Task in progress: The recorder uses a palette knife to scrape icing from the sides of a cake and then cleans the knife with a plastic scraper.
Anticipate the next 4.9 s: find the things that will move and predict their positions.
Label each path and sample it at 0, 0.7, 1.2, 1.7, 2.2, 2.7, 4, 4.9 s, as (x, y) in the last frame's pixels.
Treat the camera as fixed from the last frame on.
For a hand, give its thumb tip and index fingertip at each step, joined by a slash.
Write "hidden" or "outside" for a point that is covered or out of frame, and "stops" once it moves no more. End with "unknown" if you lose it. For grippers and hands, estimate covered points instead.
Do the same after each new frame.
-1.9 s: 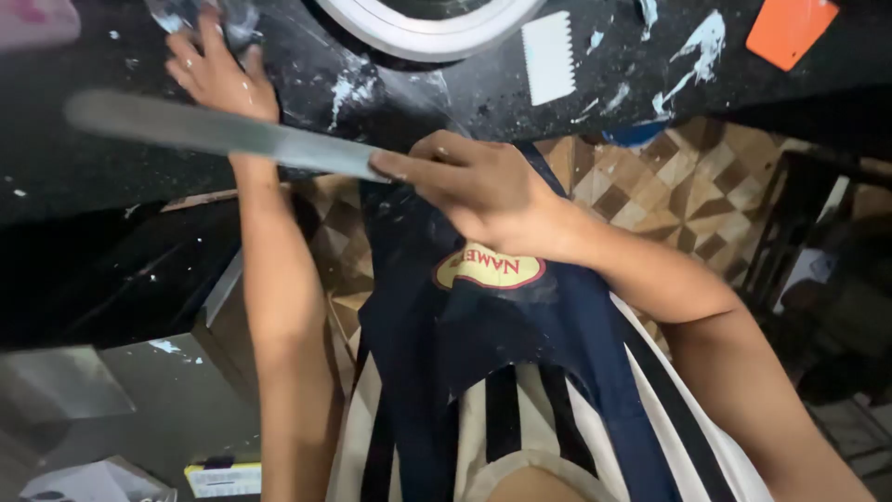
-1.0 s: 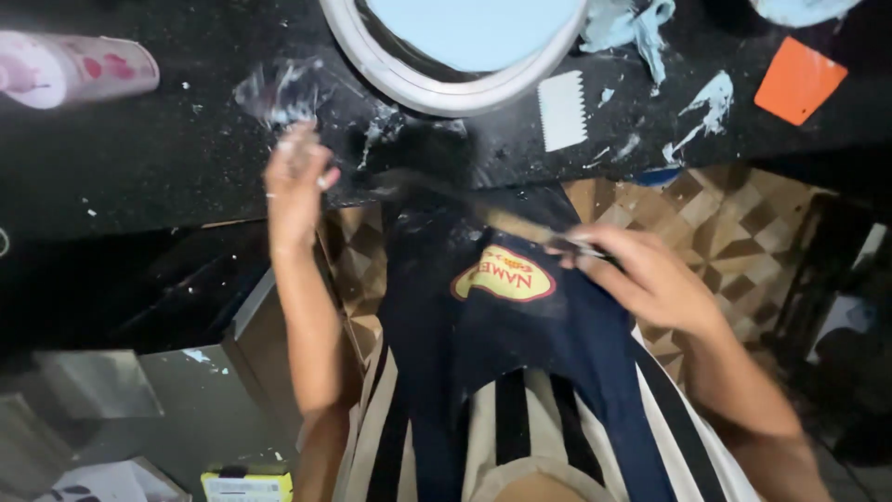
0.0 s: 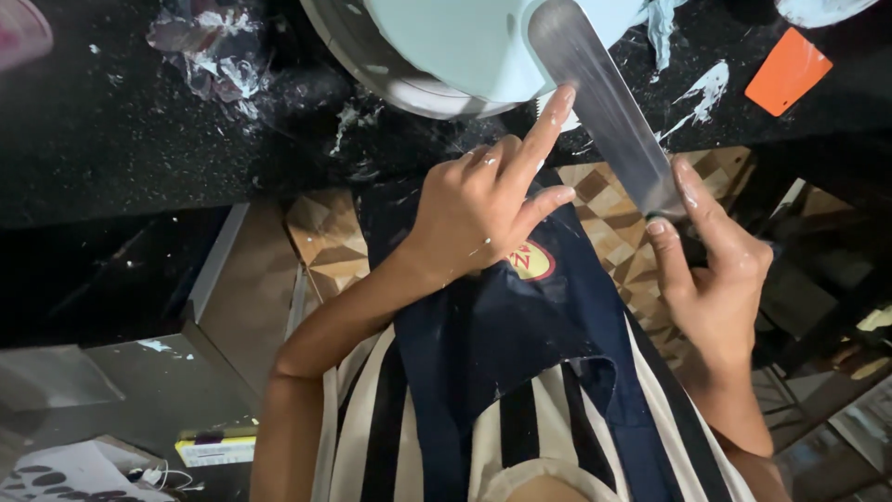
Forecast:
long steel palette knife with black handle: (624, 139) (624, 130) (626, 123) (626, 121) (635, 138) (618, 224) (640, 95) (663, 136)
left hand: (574, 194)/(564, 94) (573, 182)/(553, 89) (570, 186)/(557, 87) (571, 180)/(550, 88) (571, 192)/(558, 104) (505, 175)/(506, 186) (600, 173)/(582, 62) (574, 194)/(569, 126)
right hand: (655, 218)/(682, 169) (654, 211)/(681, 163) (659, 212)/(688, 164) (663, 206)/(685, 155) (676, 219)/(704, 164) (670, 264)/(688, 228) (684, 184)/(705, 122) (710, 213)/(743, 167)

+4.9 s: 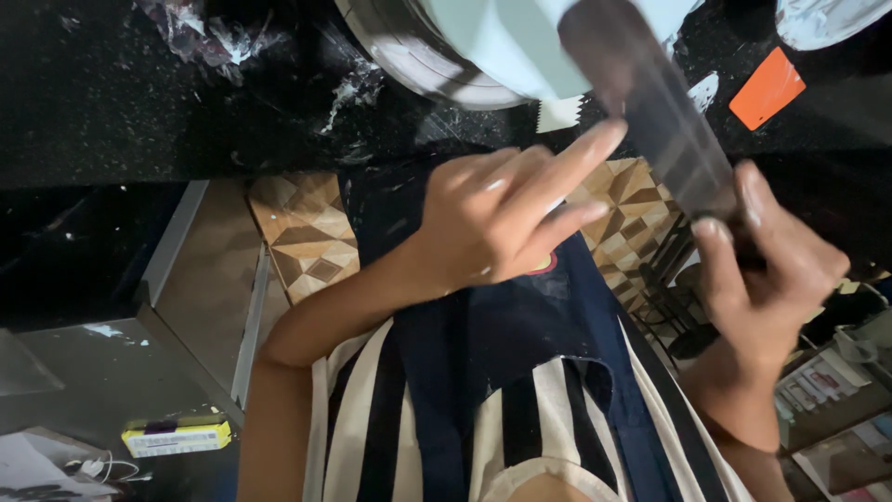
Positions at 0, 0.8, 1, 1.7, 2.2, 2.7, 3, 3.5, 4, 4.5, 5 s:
long steel palette knife with black handle: (672, 139) (837, 173) (870, 162) hidden hidden hidden hidden (579, 69) (388, 138) (279, 88) (667, 177)
crumpled clear plastic sheet: (209, 28) (209, 28) (209, 28) (209, 28) (209, 28) (209, 28) (209, 28) (209, 28) outside (252, 84) outside
metal turntable with pale blue cake: (502, 28) (502, 28) outside outside (510, 10) (509, 30) (509, 40) (500, 40) outside stops
left hand: (592, 199)/(601, 129) (506, 170)/(484, 173) (420, 76)/(403, 20) (354, 10)/outside (361, 18)/outside (366, 23)/outside (368, 20)/outside (367, 14)/outside outside (274, 75)/(242, 75) (458, 62)/(439, 11)
right hand: (712, 219)/(751, 176) (772, 243)/(854, 196) (780, 225)/(840, 192) (751, 95)/(771, 80) unknown

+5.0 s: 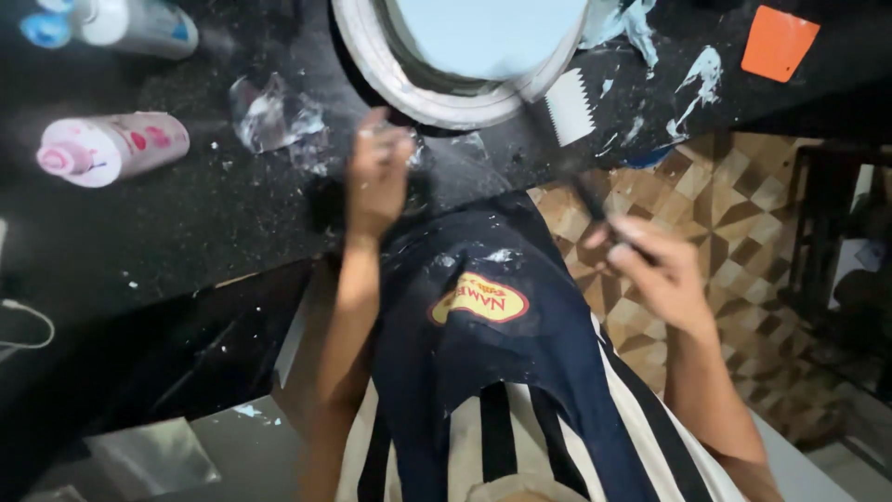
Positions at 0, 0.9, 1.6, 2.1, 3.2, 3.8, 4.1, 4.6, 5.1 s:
long steel palette knife with black handle: (560, 160) (668, 83) (666, 36) (628, 76) hidden hidden hidden hidden (491, 156)
metal turntable with pale blue cake: (467, 31) (456, 26) (463, 28) (461, 92) (453, 120) (452, 130) (451, 135) (450, 141) (439, 144)
left hand: (391, 137)/(373, 111) (340, 94)/(343, 73) (332, 121)/(323, 99) (367, 136)/(368, 118) (363, 134)/(369, 110) (367, 129)/(376, 117) stops
right hand: (612, 249)/(600, 219) (700, 161)/(720, 135) (702, 123)/(717, 71) (646, 128)/(648, 76) (632, 137)/(634, 128) (616, 148)/(614, 140) (597, 160)/(595, 157) (563, 176)/(551, 149) (537, 187)/(516, 156)

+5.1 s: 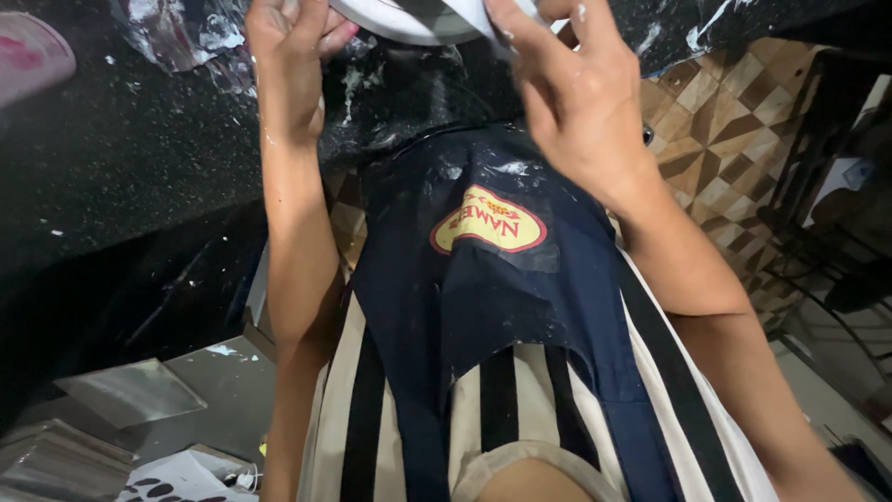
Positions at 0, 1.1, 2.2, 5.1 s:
long steel palette knife with black handle: (471, 14) outside (708, 27) (761, 39)
metal turntable with pale blue cake: (418, 11) outside outside hidden
left hand: outside outside (625, 264)/(601, 267) unknown
right hand: (537, 64)/(504, 11) (845, 88)/(793, 66) (759, 69)/(641, 48) (757, 73)/(722, 72)

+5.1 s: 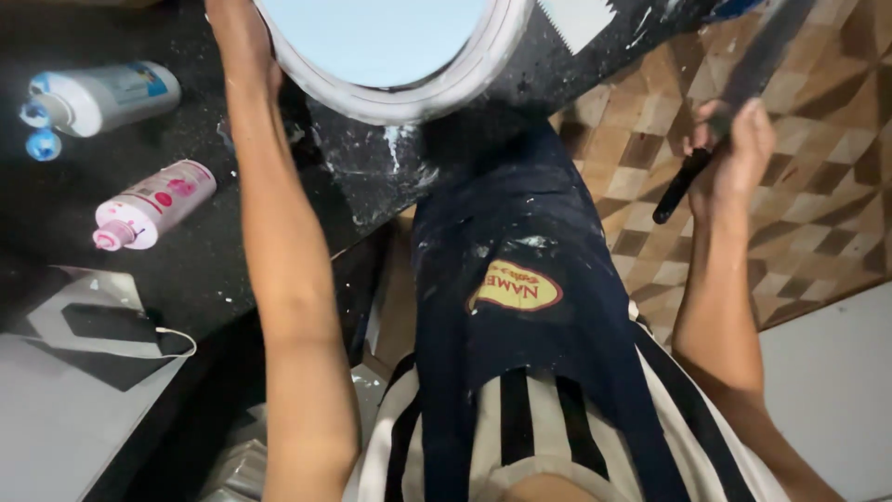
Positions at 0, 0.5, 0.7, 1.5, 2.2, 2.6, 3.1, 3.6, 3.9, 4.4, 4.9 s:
long steel palette knife with black handle: (750, 72) (653, 109) (606, 174) (559, 191) (567, 181) (563, 185) (558, 190) (554, 194) (552, 196) (565, 178) outside
right hand: (755, 104)/(722, 108) (670, 127)/(633, 99) (643, 181)/(590, 136) (593, 196)/(536, 196) (591, 192)/(533, 195) (586, 194)/(531, 199) (585, 198)/(528, 203) (583, 200)/(526, 205) (579, 201)/(524, 207) (600, 188)/(540, 187) outside

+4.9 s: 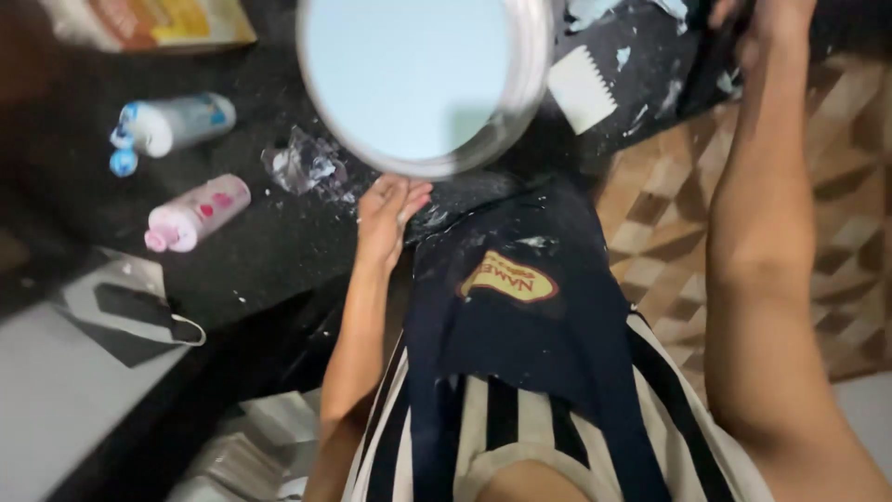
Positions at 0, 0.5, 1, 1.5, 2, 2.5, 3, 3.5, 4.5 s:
long steel palette knife with black handle: (708, 63) (752, 73) (305, 187) (401, 234) (625, 196) (621, 128) (512, 213) (503, 198) (499, 193)
crumpled clear plastic sheet: (304, 165) (301, 191) (328, 238) (316, 205) (294, 191) (294, 191) (294, 191) hidden hidden
metal turntable with pale blue cake: (418, 63) (418, 63) (418, 63) (418, 63) (392, 53) (382, 91) stops
left hand: (398, 184)/(406, 184) (329, 168)/(299, 152) (325, 230)/(314, 209) (300, 182)/(290, 191) (256, 4)/(277, 1) (527, 236)/(550, 242) (454, 363)/(460, 372) (447, 328)/(498, 332) (451, 315)/(496, 322)
right hand: outside (728, 120)/(704, 139) (367, 224)/(358, 198) (442, 255)/(437, 241) (627, 277)/(589, 262) (647, 145)/(605, 122) (539, 217)/(486, 198) (524, 203)/(473, 203) (518, 198)/(472, 203)

